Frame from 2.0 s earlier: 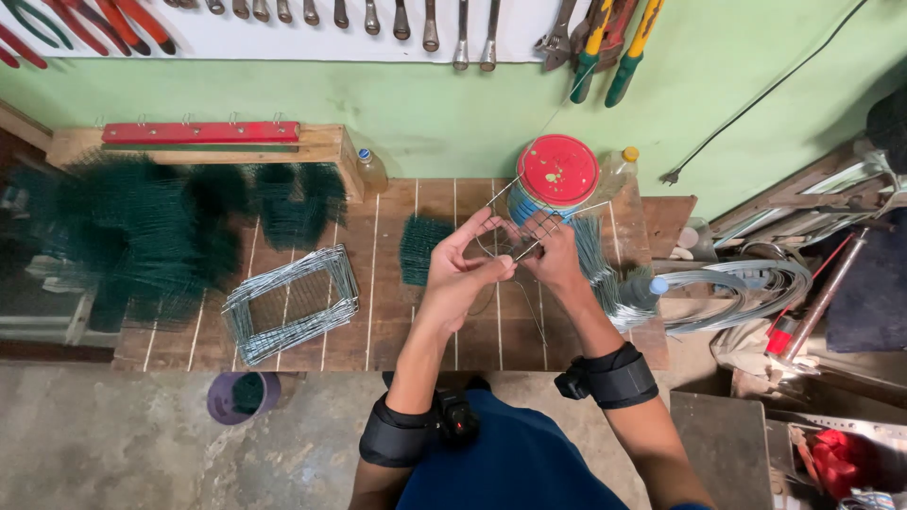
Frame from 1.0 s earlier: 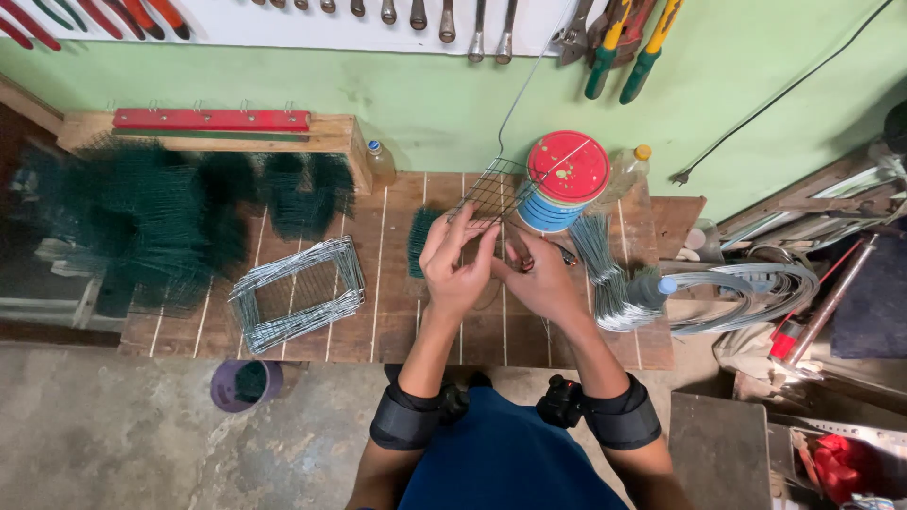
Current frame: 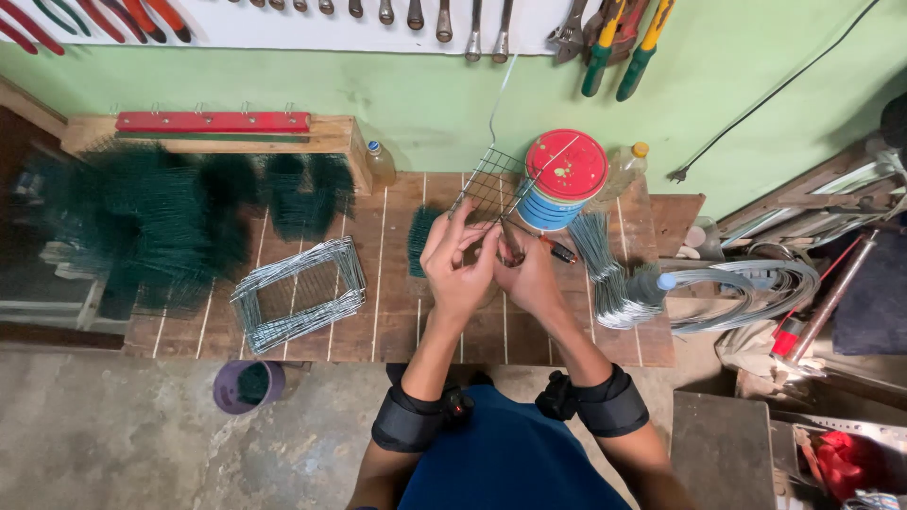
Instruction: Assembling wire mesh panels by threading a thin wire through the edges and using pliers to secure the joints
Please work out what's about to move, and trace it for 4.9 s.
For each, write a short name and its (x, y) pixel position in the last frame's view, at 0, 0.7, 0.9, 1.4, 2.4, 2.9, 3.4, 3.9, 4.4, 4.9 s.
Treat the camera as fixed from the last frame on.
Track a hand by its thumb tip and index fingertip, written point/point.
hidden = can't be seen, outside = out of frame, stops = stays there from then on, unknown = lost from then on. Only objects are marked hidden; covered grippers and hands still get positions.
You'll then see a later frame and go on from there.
wire mesh panel with bent wire frame: (492, 187) (499, 191) (507, 205) (482, 204) (455, 193) (453, 196) (446, 199) (447, 205) stops
red-handled needle-nose pliers: (512, 245) (549, 229) (557, 228) (581, 209) (531, 219) (525, 224) (505, 232) (511, 237) (520, 239) (510, 246)
left hand: (493, 230)/(472, 201) (505, 241)/(475, 194) (498, 238)/(451, 192) (454, 221)/(445, 207) (456, 234)/(432, 207) (425, 224)/(414, 206) (420, 230)/(410, 209) (438, 246)/(413, 213) (447, 254)/(413, 212) (440, 256)/(404, 213)
right hand: (486, 256)/(505, 256) (516, 228)/(517, 219) (533, 221)/(533, 223) (547, 208)/(548, 186) (493, 218)/(493, 213) (491, 217)/(493, 206) (461, 239)/(473, 215) (460, 239)/(477, 215) (482, 231)/(484, 213) (471, 237)/(472, 223)

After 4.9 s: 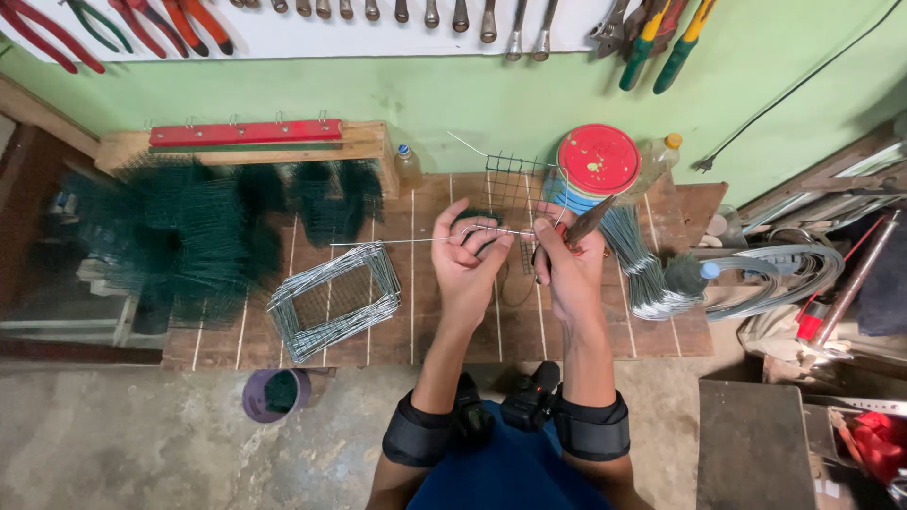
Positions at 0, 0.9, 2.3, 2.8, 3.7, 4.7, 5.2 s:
left hand: (506, 243)/(467, 202) (508, 240)/(469, 203) (498, 234)/(473, 213) (493, 232)/(469, 214) (491, 229)/(476, 217) (497, 233)/(488, 219) (492, 240)/(489, 234)
right hand: (541, 222)/(537, 209) (559, 217)/(550, 210) (537, 228)/(540, 220) (535, 226)/(539, 220) (531, 230)/(536, 228) (538, 227)/(542, 220) (538, 237)/(536, 225)

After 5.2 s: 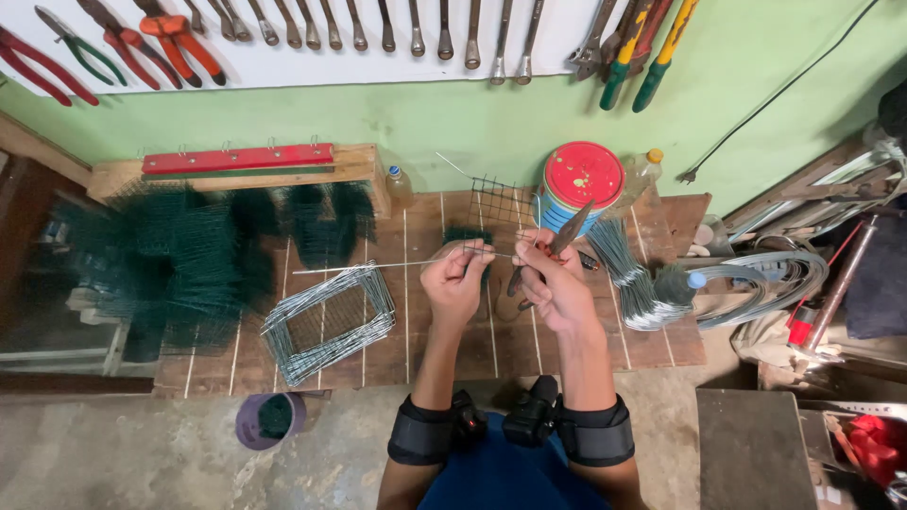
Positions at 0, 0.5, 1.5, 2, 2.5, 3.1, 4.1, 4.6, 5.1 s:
red-handled needle-nose pliers: (560, 241) (556, 241) (543, 238) (542, 239) (552, 238) (584, 227) (528, 255) stops
left hand: (483, 253)/(481, 247) (475, 249)/(467, 242) (477, 244)/(476, 245) (475, 244)/(464, 245) (477, 243)/(465, 243) (483, 263)/(471, 257) (500, 245)/(492, 232) (497, 253)/(492, 238) (494, 259)/(495, 242)
right hand: (527, 249)/(526, 237) (512, 248)/(514, 241) (508, 242)/(513, 239) (507, 242)/(508, 235) (521, 237)/(516, 229) (555, 222)/(553, 212) (517, 256)/(528, 249) (519, 250)/(526, 243) (519, 247)/(520, 239)

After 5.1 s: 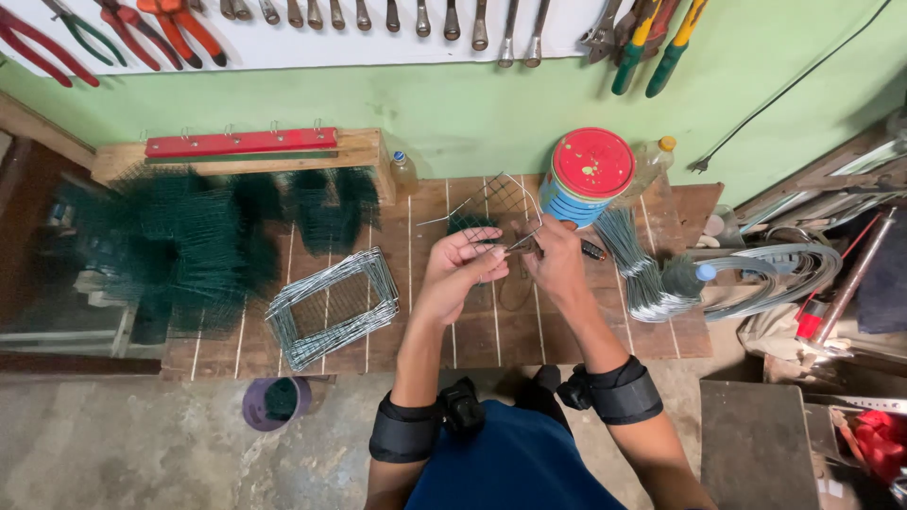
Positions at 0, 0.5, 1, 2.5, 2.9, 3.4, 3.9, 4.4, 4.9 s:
wire mesh panel with bent wire frame: (493, 213) (485, 206) (477, 229) (486, 215) (493, 209) (508, 220) (529, 202) (512, 201) (515, 206)
red-handled needle-nose pliers: (529, 245) (526, 236) (515, 253) (528, 239) (532, 245) (585, 238) (595, 233) (573, 246) (583, 243)
left hand: (496, 253)/(498, 235) (492, 242)/(487, 227) (487, 234)/(477, 231) (502, 243)/(493, 230) (506, 244)/(496, 227) (514, 250)/(490, 206) (519, 249)/(506, 245) (515, 242)/(509, 227) (522, 250)/(511, 223)
right hand: (523, 240)/(524, 232) (523, 247)/(526, 226) (495, 262)/(507, 231) (522, 244)/(518, 219) (528, 245)/(534, 240) (565, 231)/(549, 229) (570, 223)/(564, 229) (541, 240)/(540, 248) (557, 236)/(555, 249)

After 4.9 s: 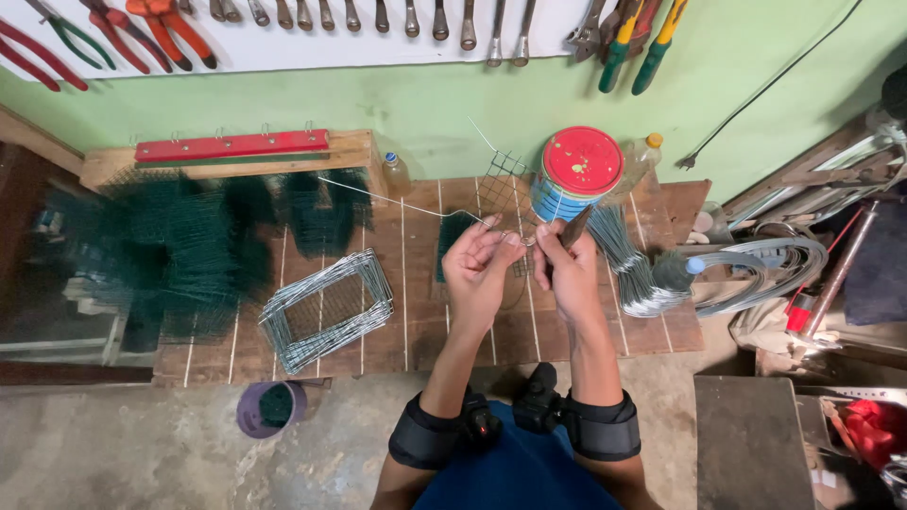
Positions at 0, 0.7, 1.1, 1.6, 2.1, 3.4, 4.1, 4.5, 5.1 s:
wire mesh panel with bent wire frame: (503, 200) (501, 200) (488, 201) (486, 204) (489, 205) (485, 212) (473, 214) (454, 210) (452, 225)
red-handled needle-nose pliers: (570, 234) (570, 233) (560, 241) (557, 245) (564, 243) (552, 252) (551, 254) (506, 253) (494, 256)
left hand: (510, 242)/(499, 217) (509, 243)/(504, 224) (498, 239)/(492, 225) (497, 240)/(493, 227) (500, 242)/(503, 227) (495, 249)/(491, 245) (493, 245)/(487, 237) (469, 238)/(462, 228) (465, 238)/(452, 232)
right hand: (545, 228)/(543, 240) (545, 225)/(543, 242) (532, 243)/(526, 244) (523, 250)/(523, 242) (531, 249)/(532, 248) (512, 256)/(521, 248) (511, 245)/(526, 246) (484, 257)/(508, 260) (473, 263)/(492, 263)

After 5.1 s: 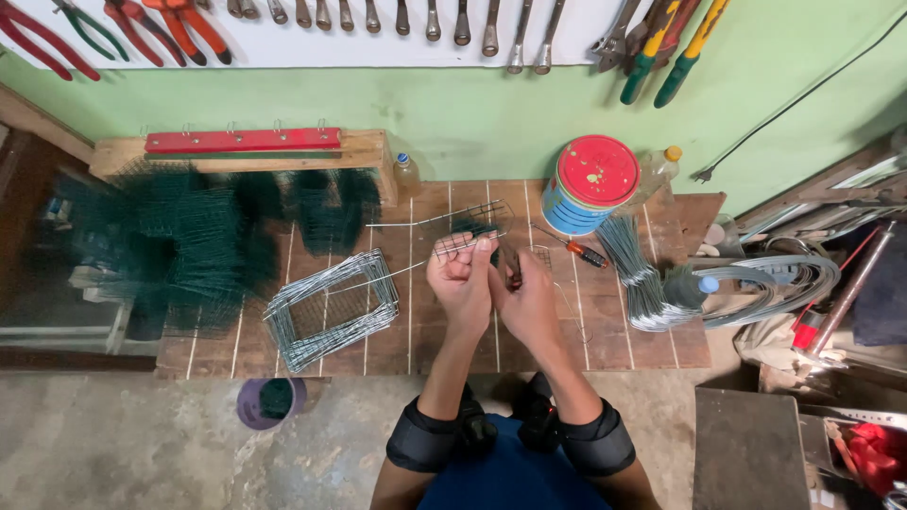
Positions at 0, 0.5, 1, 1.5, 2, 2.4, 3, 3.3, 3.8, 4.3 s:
right hand: (489, 269)/(508, 270) (487, 271)/(508, 274) (486, 277)/(507, 281) (483, 282)/(509, 290) (472, 293)/(497, 288) (477, 287)/(505, 291) (497, 259)/(509, 265) (501, 262)/(514, 266) (507, 256)/(517, 256) (501, 256)/(511, 250)

